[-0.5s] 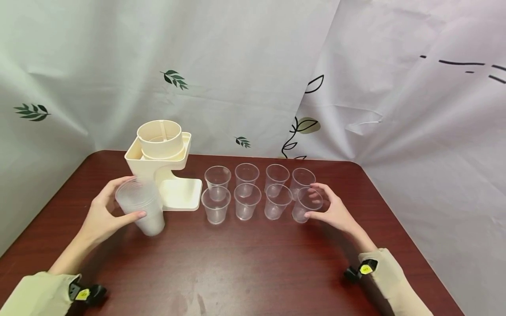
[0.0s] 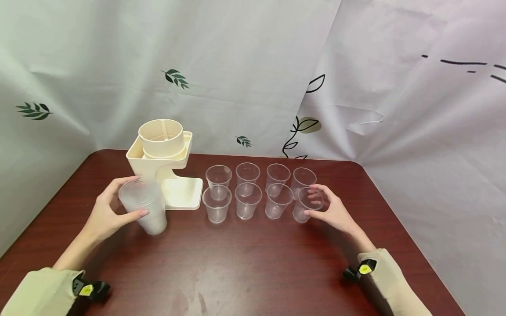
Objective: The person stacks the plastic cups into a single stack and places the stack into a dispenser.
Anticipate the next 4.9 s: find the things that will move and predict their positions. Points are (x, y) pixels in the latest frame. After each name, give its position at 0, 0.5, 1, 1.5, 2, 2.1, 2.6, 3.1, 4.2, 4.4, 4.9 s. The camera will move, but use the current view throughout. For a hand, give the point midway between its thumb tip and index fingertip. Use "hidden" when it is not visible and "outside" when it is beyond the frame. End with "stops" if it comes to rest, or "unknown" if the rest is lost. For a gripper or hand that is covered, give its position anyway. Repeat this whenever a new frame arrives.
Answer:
clear plastic cup: (308, 205) (308, 205) (311, 202) (312, 198) (314, 192) (315, 190) (310, 185) (299, 179) (265, 171) (260, 168) (243, 160)
right hand: (305, 201) (306, 201) (309, 198) (309, 193) (312, 187) (312, 186) (307, 180) (296, 174) (260, 165) (255, 161) (237, 152)

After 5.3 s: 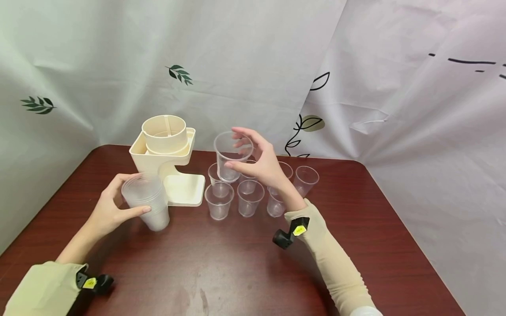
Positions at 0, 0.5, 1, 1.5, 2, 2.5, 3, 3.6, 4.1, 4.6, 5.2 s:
clear plastic cup: (232, 155) (218, 153) (200, 150) (181, 153) (159, 155) (145, 159) (139, 166) (138, 176) (140, 183) (142, 187) (143, 191)
right hand: (226, 146) (210, 144) (193, 140) (172, 142) (154, 145) (141, 151) (135, 156) (134, 166) (136, 172) (136, 178) (138, 182)

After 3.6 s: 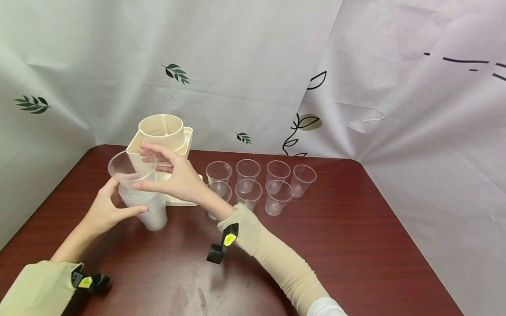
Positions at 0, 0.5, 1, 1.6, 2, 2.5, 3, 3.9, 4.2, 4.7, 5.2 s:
clear plastic cup: (135, 176) (137, 183) (140, 187) (140, 191) (141, 193) (142, 194) hidden hidden hidden hidden hidden
right hand: (131, 166) (133, 172) (133, 178) (135, 181) (137, 185) (138, 186) (142, 186) (189, 182) (208, 178) (228, 173) (244, 168)

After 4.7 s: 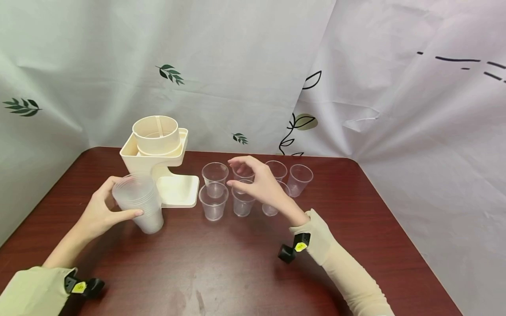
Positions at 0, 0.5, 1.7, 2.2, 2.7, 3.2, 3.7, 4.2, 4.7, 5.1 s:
right hand: (225, 174) (240, 169) (283, 168) (295, 170) (302, 172) (301, 175) (298, 177) (298, 178) (300, 176) (303, 170)

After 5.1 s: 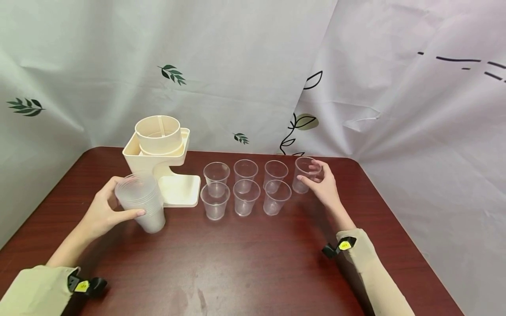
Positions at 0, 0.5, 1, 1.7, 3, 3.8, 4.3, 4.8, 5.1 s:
clear plastic cup: (305, 175) (306, 169) (301, 161) (277, 155) (226, 157) (200, 150) (182, 145) (158, 145) (145, 150)
right hand: (304, 169) (305, 161) (298, 154) (273, 147) (221, 150) (196, 143) (180, 136) (157, 136) (145, 141)

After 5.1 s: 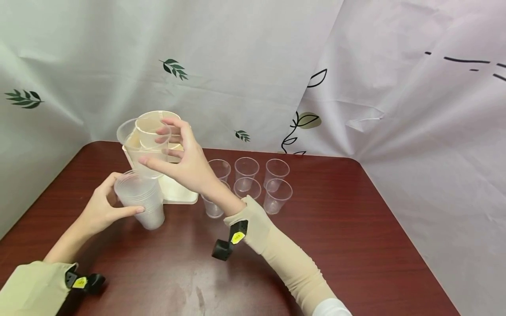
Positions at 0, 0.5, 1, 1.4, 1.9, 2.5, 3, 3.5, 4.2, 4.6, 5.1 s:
clear plastic cup: (145, 147) (135, 154) (132, 160) (132, 168) (133, 178) (134, 184) (136, 188) (137, 191) (138, 193) hidden hidden
right hand: (146, 137) (134, 147) (131, 153) (131, 158) (131, 168) (130, 176) (131, 179) (132, 182) (135, 182) (141, 182) (165, 179)

